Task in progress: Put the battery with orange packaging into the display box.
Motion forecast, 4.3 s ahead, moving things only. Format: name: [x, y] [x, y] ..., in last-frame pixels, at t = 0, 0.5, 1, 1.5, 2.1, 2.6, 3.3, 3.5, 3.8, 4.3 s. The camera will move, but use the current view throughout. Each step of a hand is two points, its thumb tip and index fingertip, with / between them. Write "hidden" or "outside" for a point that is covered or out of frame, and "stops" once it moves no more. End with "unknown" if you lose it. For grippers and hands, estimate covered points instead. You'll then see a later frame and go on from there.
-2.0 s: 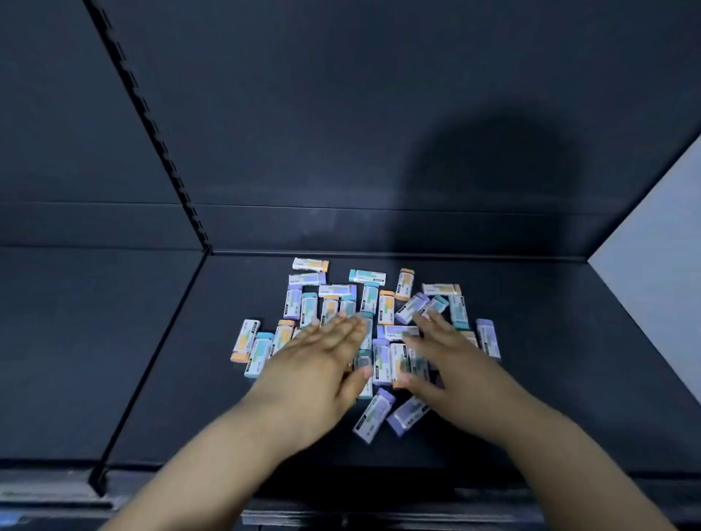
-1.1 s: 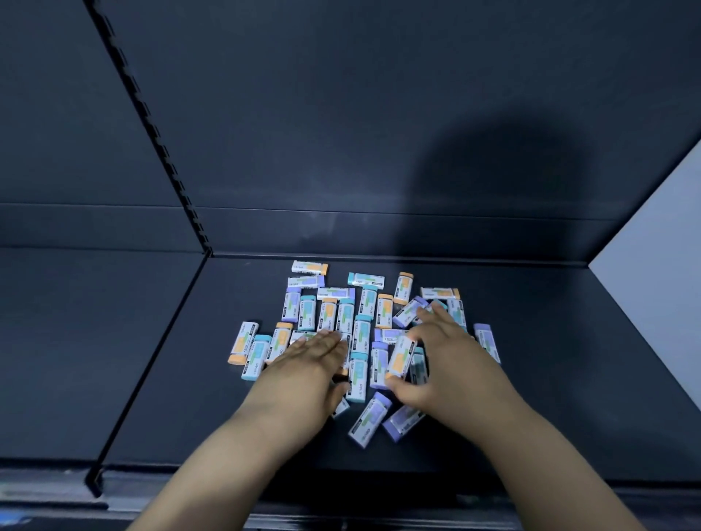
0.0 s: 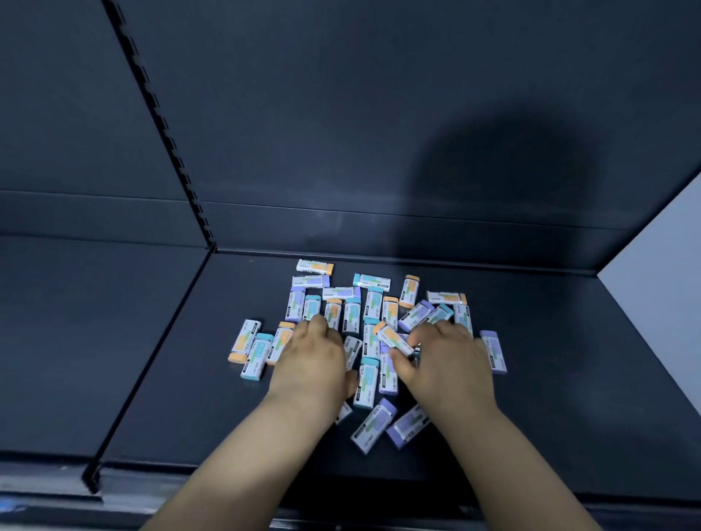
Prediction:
orange and white battery pack: [394, 339] [389, 348] [382, 350] [382, 349] [353, 358] [183, 376] outside outside outside outside
orange and white battery pack: [350, 351] [353, 379] [351, 361] [352, 364] [326, 360] [156, 377] outside outside outside outside
left hand: [355, 360]/[336, 334] [326, 370]/[353, 343] [367, 363]/[343, 326] [363, 383]/[358, 321] [335, 420]/[313, 350] [160, 424]/[153, 354] outside outside outside outside
right hand: [390, 340]/[409, 330] [374, 364]/[402, 353] [376, 367]/[387, 321] [369, 371]/[373, 313] [339, 383]/[338, 313] [158, 413]/[178, 328] outside outside outside outside

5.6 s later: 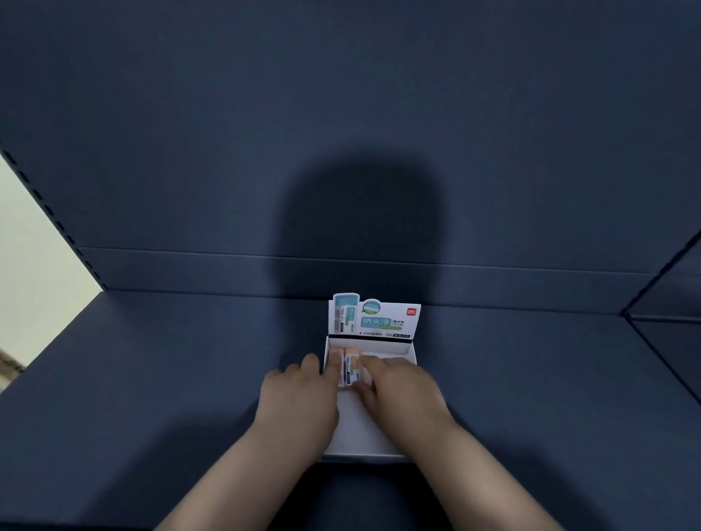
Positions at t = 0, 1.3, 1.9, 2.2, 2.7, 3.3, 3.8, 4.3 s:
left hand: [331, 382]/[339, 336] [323, 366]/[327, 336] [400, 413]/[398, 373] [560, 437]/[536, 390] outside outside outside outside
right hand: [354, 371]/[356, 347] [400, 364]/[405, 316] [457, 436]/[479, 367] [636, 475]/[650, 396] outside outside outside outside

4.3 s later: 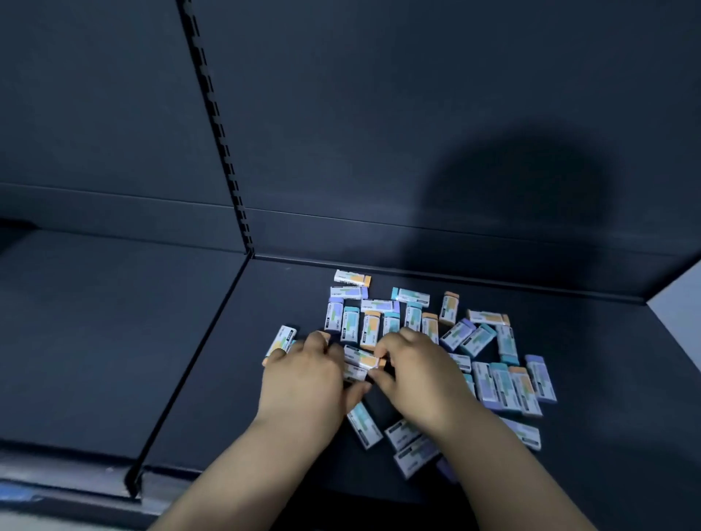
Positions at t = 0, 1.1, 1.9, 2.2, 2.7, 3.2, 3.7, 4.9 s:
orange and white battery pack: [364, 357] [392, 391] [384, 376] [382, 359] [213, 338] [90, 352] outside outside
orange and white battery pack: [354, 372] [361, 377] [366, 377] [362, 360] [184, 333] [55, 345] outside outside
left hand: [369, 370]/[341, 337] [379, 388]/[359, 331] [376, 397]/[369, 334] [369, 373]/[371, 317] [200, 349]/[207, 286] [77, 359]/[97, 294] outside outside
right hand: [366, 360]/[370, 341] [383, 366]/[378, 333] [374, 403]/[377, 338] [366, 385]/[378, 326] [195, 361]/[223, 298] [75, 374]/[120, 311] outside/[1, 318] outside

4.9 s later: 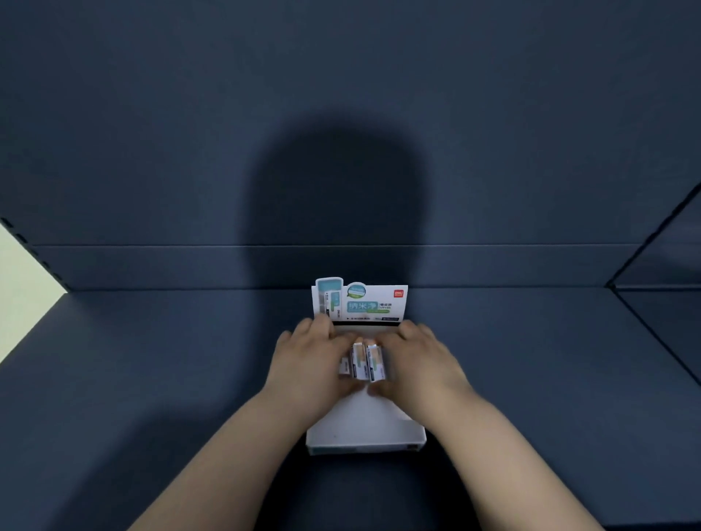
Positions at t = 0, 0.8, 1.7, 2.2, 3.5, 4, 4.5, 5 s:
left hand: [370, 369]/[364, 322] [351, 397]/[343, 378] [417, 364]/[406, 329] [653, 400]/[629, 343] outside outside outside outside
right hand: [363, 380]/[369, 328] [378, 360]/[374, 349] [445, 374]/[448, 304] [682, 413]/[653, 342] outside outside outside outside

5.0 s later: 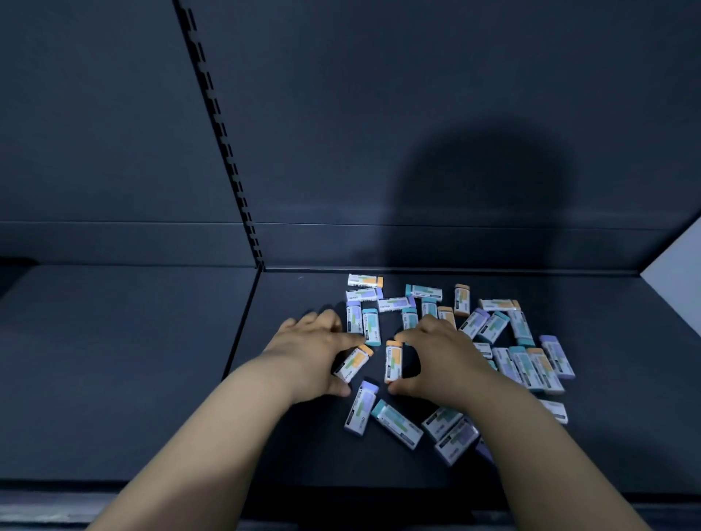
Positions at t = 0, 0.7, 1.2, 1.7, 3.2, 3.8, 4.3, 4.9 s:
orange and white battery pack: [354, 363] [353, 352] [181, 374] [15, 387] outside outside outside outside
orange and white battery pack: [393, 361] [377, 347] [192, 369] outside outside outside outside outside
left hand: [359, 380]/[372, 323] [367, 371]/[362, 311] [158, 442]/[159, 365] outside outside outside outside outside
right hand: [380, 383]/[388, 326] [366, 369]/[369, 307] [177, 398]/[189, 324] outside outside outside outside outside

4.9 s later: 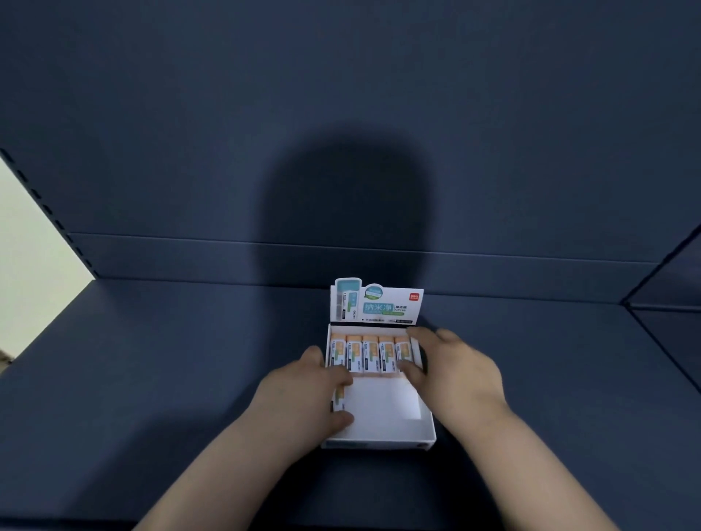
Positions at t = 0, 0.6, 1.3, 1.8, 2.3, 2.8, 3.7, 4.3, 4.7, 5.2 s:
orange and white battery pack: [403, 353] [427, 361] [458, 372] [458, 372] hidden hidden hidden hidden hidden hidden
left hand: [360, 406]/[362, 363] [454, 386]/[445, 371] outside/[668, 408] outside outside outside outside outside outside outside
right hand: [398, 347]/[401, 317] [477, 376]/[468, 348] outside/[687, 418] outside outside outside outside outside outside outside

